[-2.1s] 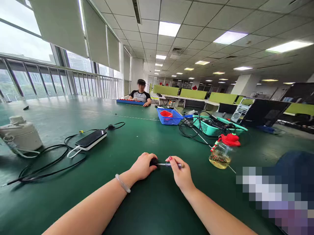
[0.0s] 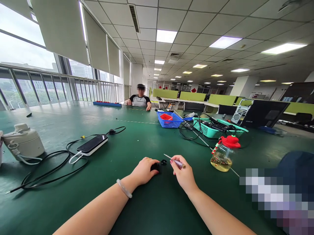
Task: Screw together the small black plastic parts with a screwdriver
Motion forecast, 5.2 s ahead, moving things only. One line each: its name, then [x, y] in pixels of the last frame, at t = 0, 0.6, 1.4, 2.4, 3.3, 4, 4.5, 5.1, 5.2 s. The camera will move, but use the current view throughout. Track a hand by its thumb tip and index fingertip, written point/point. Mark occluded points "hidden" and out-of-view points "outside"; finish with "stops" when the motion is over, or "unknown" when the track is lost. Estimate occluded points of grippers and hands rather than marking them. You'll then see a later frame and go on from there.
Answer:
small silver screwdriver: [175, 161] [173, 164] [173, 166] [170, 170] [166, 171] [170, 166] [182, 158] [177, 159] [177, 159]
left hand: [158, 172]/[160, 163] [157, 174]/[159, 163] [157, 173]/[160, 164] [157, 173]/[159, 162] [159, 173]/[160, 165] [158, 170]/[161, 165] [148, 163]/[153, 162] [154, 165]/[158, 159] [159, 168]/[161, 161]
right hand: [170, 159]/[171, 161] [169, 160]/[170, 166] [170, 161]/[170, 168] [166, 167]/[168, 173] [161, 170]/[163, 174] [164, 164]/[166, 168] [184, 152]/[182, 157] [177, 154]/[176, 158] [177, 154]/[176, 159]

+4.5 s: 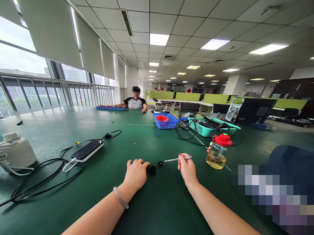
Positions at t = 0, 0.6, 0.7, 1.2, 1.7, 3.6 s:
small silver screwdriver: [178, 159] [173, 160] [173, 160] [172, 161] stops
black plastic housing: [152, 170] [154, 170] [152, 169] [149, 166] [149, 169] [47, 198]
small round black plastic part: [160, 164] [160, 164] [160, 164] [160, 164] [153, 165] hidden
left hand: [145, 166]/[150, 164] [150, 167]/[155, 162] [155, 170]/[158, 163] [147, 168]/[152, 163] [154, 172]/[153, 161] unknown
right hand: [179, 153]/[179, 158] [173, 156]/[172, 159] [172, 156]/[172, 160] [171, 157]/[171, 162] [168, 159]/[168, 163] [171, 157]/[170, 163]

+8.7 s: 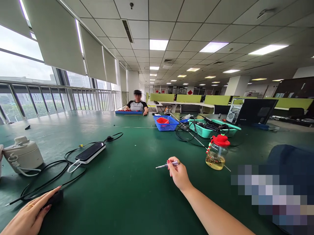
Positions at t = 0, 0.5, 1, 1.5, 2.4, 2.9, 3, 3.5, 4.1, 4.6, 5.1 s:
small silver screwdriver: [168, 164] [168, 165] [167, 166] [168, 163] [159, 184] [160, 183] [159, 182] [158, 185] [162, 183] [162, 184] [162, 181]
black plastic housing: hidden hidden [86, 183] [152, 168] [150, 170] stops
right hand: [168, 160]/[168, 166] [168, 161]/[167, 166] [166, 162]/[167, 167] [166, 163]/[165, 164] [157, 184]/[155, 186] [157, 182]/[155, 184] [157, 181]/[155, 183] [155, 183]/[154, 184] [159, 183]/[157, 184] stops

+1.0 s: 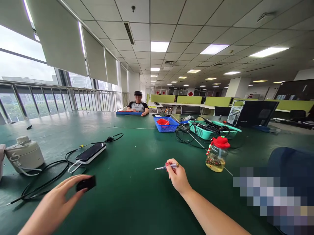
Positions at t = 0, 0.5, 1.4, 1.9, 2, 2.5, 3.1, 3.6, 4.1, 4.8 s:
small silver screwdriver: [167, 167] [168, 165] [159, 186] [159, 184] [159, 183] [157, 186] [162, 185] [162, 185] [162, 183] [160, 185]
black plastic housing: [86, 183] [152, 170] [150, 171] stops
left hand: [85, 189]/[89, 178] [150, 172]/[156, 168] [149, 174]/[153, 165] stops
right hand: [166, 163]/[167, 169] [166, 164]/[165, 166] [157, 185]/[155, 188] [157, 183]/[155, 185] [157, 182]/[155, 184] [155, 185]/[153, 186] [159, 184]/[156, 186] [159, 184]/[157, 186] [160, 183]/[158, 184] [157, 186]/[155, 186]

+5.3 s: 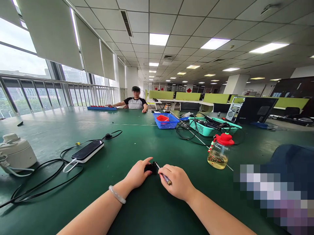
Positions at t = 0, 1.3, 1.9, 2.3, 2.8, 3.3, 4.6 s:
small silver screwdriver: [164, 175] [168, 168] [162, 175] [158, 180] [158, 180] [161, 168] [165, 166]
left hand: [150, 172]/[152, 158] [151, 175]/[153, 164] [152, 174]/[154, 165] [152, 173]/[155, 166] [153, 174]/[155, 166] [154, 176]/[155, 166] [154, 171]/[157, 164]
right hand: [162, 174]/[159, 175] [165, 164]/[165, 171] [161, 175]/[157, 173] [158, 179]/[148, 176] [157, 181]/[150, 181] [162, 169]/[160, 166] [164, 165]/[163, 164]

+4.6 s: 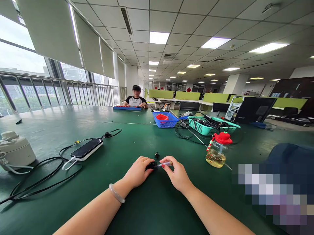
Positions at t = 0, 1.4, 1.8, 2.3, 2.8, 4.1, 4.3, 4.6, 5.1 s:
small silver screwdriver: [163, 164] [168, 159] [169, 160] [168, 161] stops
black plastic housing: [151, 166] [147, 167] [147, 169] [78, 183] [59, 192] stops
small round black plastic part: [157, 155] hidden hidden hidden [43, 184] hidden hidden hidden hidden
black plastic housing: hidden hidden hidden hidden [42, 201] hidden hidden [43, 200] [58, 185]
left hand: [153, 169]/[156, 162] [152, 170]/[151, 157] [149, 171]/[150, 170] [84, 181]/[84, 179] [42, 185]/[48, 174] [56, 181]/[63, 180] [59, 182]/[65, 181] [54, 198]/[47, 188] [51, 190]/[54, 176]
right hand: [163, 163]/[162, 163] [175, 154]/[171, 157] [175, 155]/[171, 157] [173, 156]/[170, 158] stops

